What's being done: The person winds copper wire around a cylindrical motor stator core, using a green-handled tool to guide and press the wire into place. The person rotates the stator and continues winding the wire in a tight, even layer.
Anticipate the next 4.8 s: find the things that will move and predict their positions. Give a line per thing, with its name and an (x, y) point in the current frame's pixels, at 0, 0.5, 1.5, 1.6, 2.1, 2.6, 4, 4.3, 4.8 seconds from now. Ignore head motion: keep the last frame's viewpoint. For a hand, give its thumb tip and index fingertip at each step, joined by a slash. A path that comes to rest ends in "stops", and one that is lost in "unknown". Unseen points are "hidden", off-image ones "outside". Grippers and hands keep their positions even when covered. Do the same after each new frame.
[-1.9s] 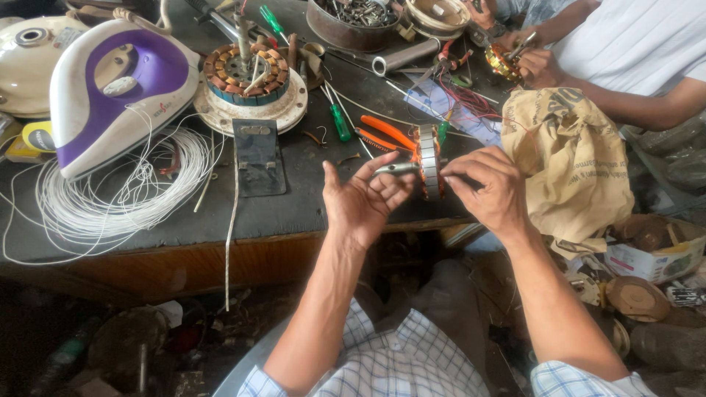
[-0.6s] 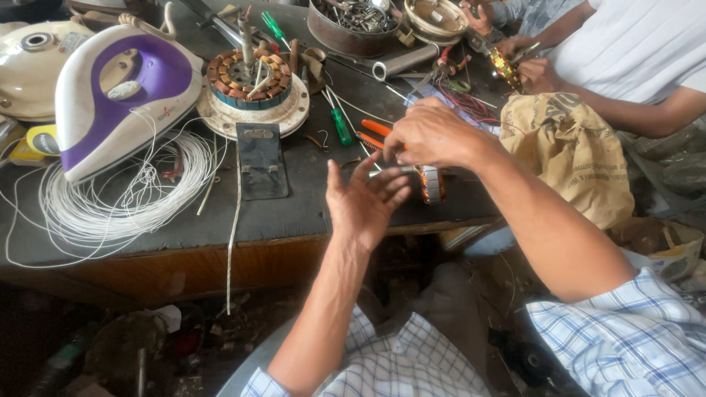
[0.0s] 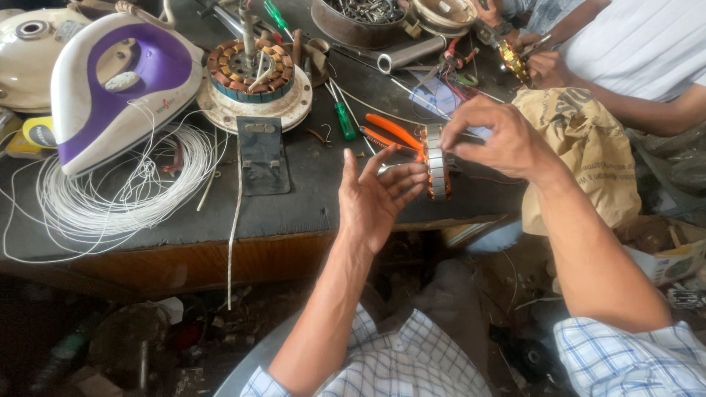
left hand: (343, 150)/(397, 146) (339, 148)/(407, 148) (307, 162)/(358, 148) (311, 160)/(365, 145) (340, 153)/(400, 148) (370, 152)/(414, 151) (330, 156)/(387, 143) (330, 156)/(392, 144) (342, 151)/(393, 139)
right hand: (452, 153)/(451, 149) (464, 175)/(459, 170) (408, 167)/(403, 164) (408, 160)/(403, 158) (450, 163)/(444, 152) (462, 174)/(461, 173) (408, 138)/(402, 134) (425, 144)/(424, 138) (461, 172)/(459, 165)

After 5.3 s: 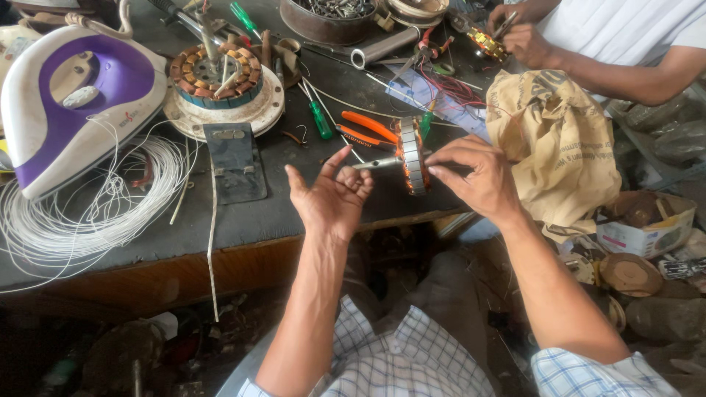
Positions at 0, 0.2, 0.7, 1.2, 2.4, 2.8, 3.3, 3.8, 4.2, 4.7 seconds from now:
copper-wound stator with silver rim and shaft: (411, 156) (411, 156) (410, 156) (416, 142) (420, 156) (411, 152) (411, 143) (414, 133) (419, 135) (419, 135)
thin copper wire strand: hidden hidden hidden hidden (356, 154) (337, 135) (360, 122) (379, 128) (373, 145) (375, 129)
left hand: (284, 167)/(348, 149) (270, 167)/(329, 149) (270, 161)/(328, 144) (277, 160)/(333, 144) (261, 141)/(325, 131) (304, 126)/(369, 128) (303, 112)/(370, 110) (340, 105)/(382, 105) (312, 122)/(372, 115) (320, 110)/(351, 128)
right hand: (432, 170)/(431, 160) (435, 159)/(431, 149) (403, 198)/(395, 124) (407, 187)/(401, 111) (378, 153)/(374, 150) (353, 124)/(348, 121) (393, 113)/(390, 110) (424, 136)/(425, 127) (428, 148)/(426, 136) (426, 144)/(430, 128)

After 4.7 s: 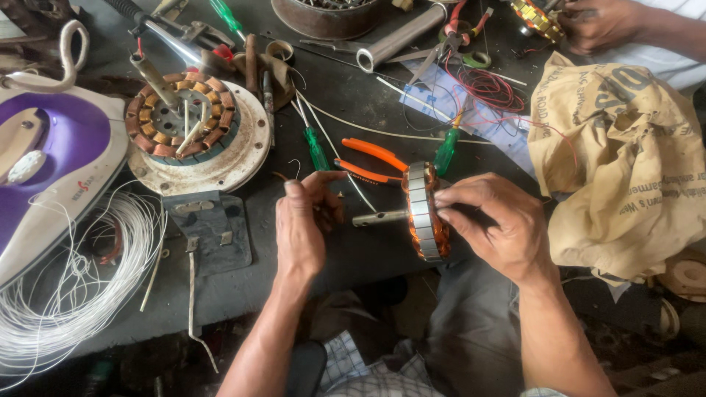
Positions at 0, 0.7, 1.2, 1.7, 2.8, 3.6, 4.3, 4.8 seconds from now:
thin copper wire strand: (370, 193) (368, 196) (366, 199) (385, 222) (390, 207) hidden hidden (332, 187)
left hand: (288, 186)/(344, 177) (252, 176)/(324, 151) (310, 256)/(326, 168) (383, 306)/(355, 192) (260, 216)/(360, 159) (269, 185)/(351, 163) (269, 186)/(360, 160) (278, 206)/(357, 164)
right hand: (442, 212)/(447, 194) (379, 193)/(375, 184) (385, 174)/(380, 162) (396, 176)/(396, 165) (446, 211)/(450, 196) (429, 198)/(429, 182) (378, 166)/(378, 165) (380, 170)/(367, 161)

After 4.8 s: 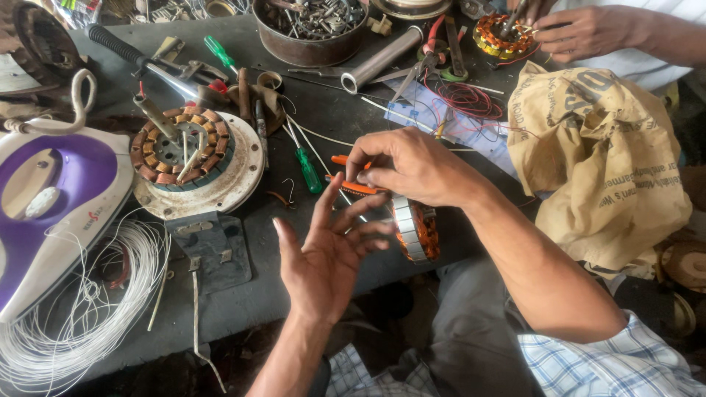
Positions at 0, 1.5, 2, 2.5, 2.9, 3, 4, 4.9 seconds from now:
thin copper wire strand: (320, 198) (356, 210) (332, 209) (309, 208) (322, 194) (326, 188) (351, 209) hidden
left hand: (270, 219)/(342, 177) (268, 199)/(348, 187) (238, 188)/(320, 177) (268, 197)/(348, 178) (269, 192)/(355, 177) (272, 188)/(356, 175) (288, 192)/(358, 181) (266, 194)/(350, 197)
right hand: (362, 180)/(350, 173) (432, 213)/(430, 202) (372, 220)/(369, 202) (347, 188)/(335, 189) (372, 181)/(358, 177) (380, 176)/(369, 171) (420, 214)/(412, 201) (436, 216)/(434, 206)

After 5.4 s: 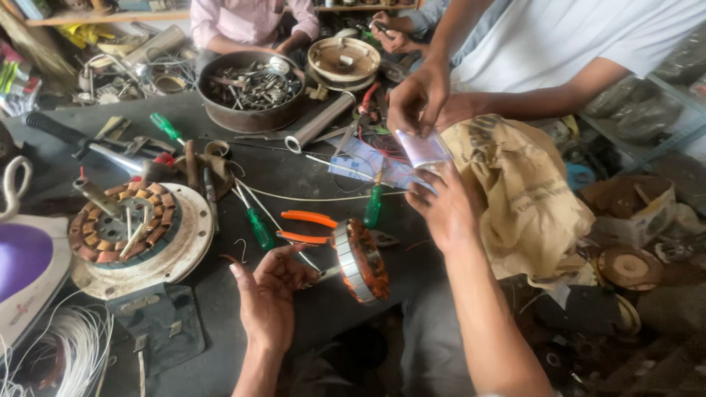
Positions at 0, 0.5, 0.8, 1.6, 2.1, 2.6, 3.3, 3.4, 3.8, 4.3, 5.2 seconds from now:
copper-wound stator with silver rim and shaft: (357, 261) (357, 257) (356, 260) (356, 264) (354, 265) (354, 265) (353, 264) (352, 265) (352, 278) stops
thin copper wire strand: hidden hidden hidden hidden hidden hidden hidden hidden hidden (241, 280) (279, 260)
folded purple banknote: (422, 148) (468, 255) (419, 326) (463, 317) (382, 327) (376, 332) hidden hidden hidden hidden hidden
left hand: (227, 265)/(301, 250) (225, 263)/(299, 246) (227, 267)/(300, 251) (224, 272)/(296, 254) (223, 271)/(297, 255) (225, 269)/(298, 254) (222, 267)/(298, 254) (222, 267)/(297, 254) (209, 266)/(289, 252) (199, 270)/(277, 240) (205, 259)/(296, 232)
right hand: (449, 169)/(431, 166) (481, 260)/(485, 248) (428, 326)/(432, 311) (480, 323)/(475, 308) (391, 325)/(392, 312) (389, 316)/(391, 308) (378, 308)/(397, 263) (383, 308)/(401, 260) (343, 269)/(339, 253) (294, 265)/(288, 257) (327, 237)/(316, 232)

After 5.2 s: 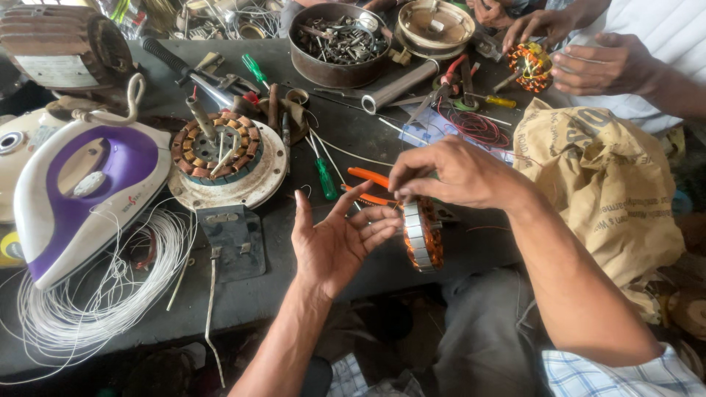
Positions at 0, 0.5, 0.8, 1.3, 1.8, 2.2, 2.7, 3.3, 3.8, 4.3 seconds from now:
thin copper wire strand: (353, 206) (355, 198) (358, 203) (362, 220) hidden hidden hidden hidden hidden hidden
left hand: (290, 191)/(371, 185) (296, 175)/(369, 176) (298, 178)/(366, 175) (284, 187)/(366, 190) (284, 189)/(342, 185) (287, 201)/(340, 182) (325, 244)/(358, 187) (370, 261)/(372, 182) (322, 239)/(365, 177) (277, 210)/(367, 187)
right hand: (404, 193)/(393, 187) (413, 200)/(400, 186) (430, 206)/(421, 191) (440, 227)/(433, 219) (399, 213)/(398, 201) (378, 206)/(371, 199) (371, 197)/(366, 187) (419, 209)/(413, 197) (427, 218)/(421, 202) (428, 220)/(425, 205)

